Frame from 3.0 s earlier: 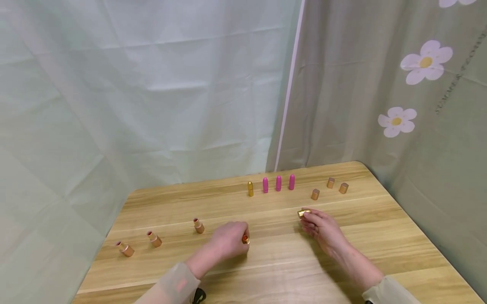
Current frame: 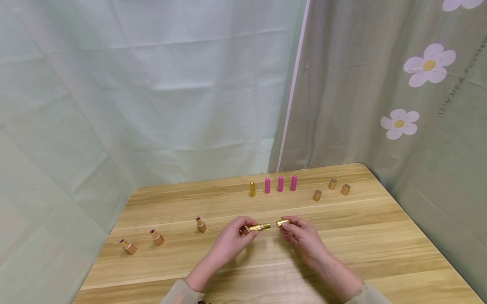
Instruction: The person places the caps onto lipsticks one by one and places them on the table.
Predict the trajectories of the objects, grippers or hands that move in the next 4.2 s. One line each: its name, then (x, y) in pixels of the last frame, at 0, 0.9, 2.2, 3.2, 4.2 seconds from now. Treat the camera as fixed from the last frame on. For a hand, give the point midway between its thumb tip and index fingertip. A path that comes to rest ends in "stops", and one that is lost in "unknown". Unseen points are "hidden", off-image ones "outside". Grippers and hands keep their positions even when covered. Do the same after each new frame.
gold bullet-shaped lipstick base: (258, 228) (259, 229) (259, 230) (262, 232) (249, 219)
gold bullet-shaped lipstick cap: (282, 223) (273, 227) (271, 229) (269, 226) (248, 213)
left hand: (250, 231) (253, 232) (253, 233) (255, 235) (240, 222)
right hand: (274, 222) (264, 227) (262, 229) (260, 226) (284, 225)

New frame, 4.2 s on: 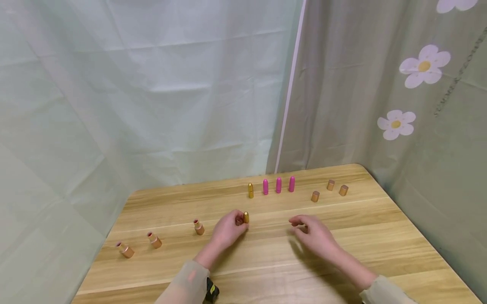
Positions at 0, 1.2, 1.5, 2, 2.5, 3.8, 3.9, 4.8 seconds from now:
gold bullet-shaped lipstick base: (247, 220) (240, 198) (236, 195) stops
gold bullet-shaped lipstick cap: (246, 215) (239, 192) (235, 189) stops
left hand: (238, 224) (232, 200) (229, 196) (229, 197) (226, 198) (254, 232) (258, 241) (264, 255)
right hand: (282, 227) (289, 229) (291, 228) (296, 224) (309, 211) (316, 196) (314, 197) (309, 195)

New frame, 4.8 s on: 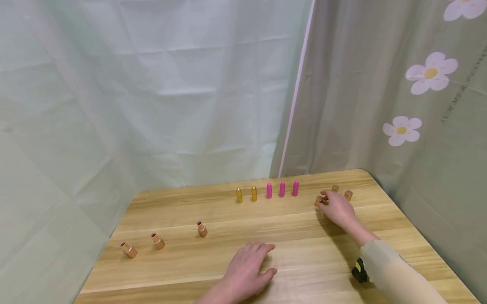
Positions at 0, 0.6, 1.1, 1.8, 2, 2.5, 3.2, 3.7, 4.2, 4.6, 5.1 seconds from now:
rose-gold square lipstick base: (202, 230) (202, 230) (202, 230) (202, 230) (202, 230) (202, 230) (202, 230) (202, 230) (204, 230) (220, 230) (237, 236)
rose-gold square lipstick cap: (319, 201) (318, 200) (315, 203) (303, 210) (300, 213) (292, 220) (278, 231) (283, 227) (287, 225) stops
left hand: (267, 259) (265, 262) (261, 260) (247, 254) (241, 250) (205, 230) (192, 232) (194, 233) (197, 234) (212, 234) (230, 238)
right hand: (312, 199) (310, 202) (306, 201) (294, 209) (290, 212) (282, 219) (270, 228) (274, 224) (278, 223) (281, 220) (284, 222)

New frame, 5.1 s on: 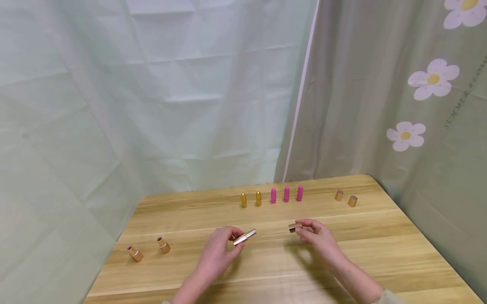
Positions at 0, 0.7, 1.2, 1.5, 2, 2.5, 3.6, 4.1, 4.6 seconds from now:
rose-gold square lipstick base: (242, 239) (257, 241) (261, 242) (262, 242) (263, 243) (264, 244) (230, 221) (229, 211) (229, 205)
rose-gold square lipstick cap: (294, 228) (288, 232) (282, 236) (280, 237) (276, 239) (273, 236) (229, 214) (227, 204) (228, 197)
left hand: (235, 242) (251, 244) (255, 245) (257, 245) (259, 245) (261, 246) (221, 219) (219, 209) (219, 204)
right hand: (289, 226) (280, 231) (276, 235) (273, 236) (269, 238) (266, 236) (295, 229) (303, 228) (306, 229)

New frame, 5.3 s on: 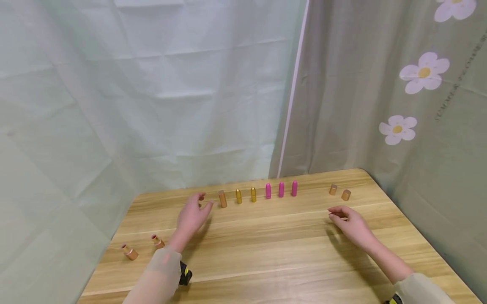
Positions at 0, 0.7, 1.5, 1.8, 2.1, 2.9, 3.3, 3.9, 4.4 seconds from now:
rose-gold square lipstick cap: (346, 194) (346, 194) (346, 194) (345, 194) (346, 194) (338, 192) (318, 199) (298, 211) (295, 218)
left hand: (200, 198) (219, 213) (273, 238) (292, 259) (293, 261) (282, 254) (269, 245) (252, 239) (211, 238)
right hand: (322, 213) (347, 200) (343, 188) (341, 191) (340, 194) (330, 191) (311, 196) (293, 210) (288, 216)

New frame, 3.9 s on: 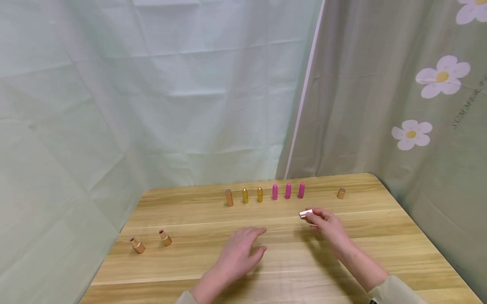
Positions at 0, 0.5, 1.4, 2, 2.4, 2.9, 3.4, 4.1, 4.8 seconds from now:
rose-gold square lipstick base: (166, 239) (166, 239) (165, 236) (166, 237) (170, 235) (195, 230) (220, 232) (251, 234) (260, 236)
rose-gold square lipstick cap: (305, 214) (302, 220) (303, 223) (302, 224) (303, 224) (302, 223) (300, 225) (289, 228) (279, 233)
left hand: (257, 239) (216, 237) (154, 233) (158, 240) (165, 240) (188, 235) (213, 235) (243, 239) (253, 240)
right hand: (299, 212) (295, 218) (296, 220) (294, 221) (295, 221) (295, 221) (293, 224) (281, 227) (271, 230)

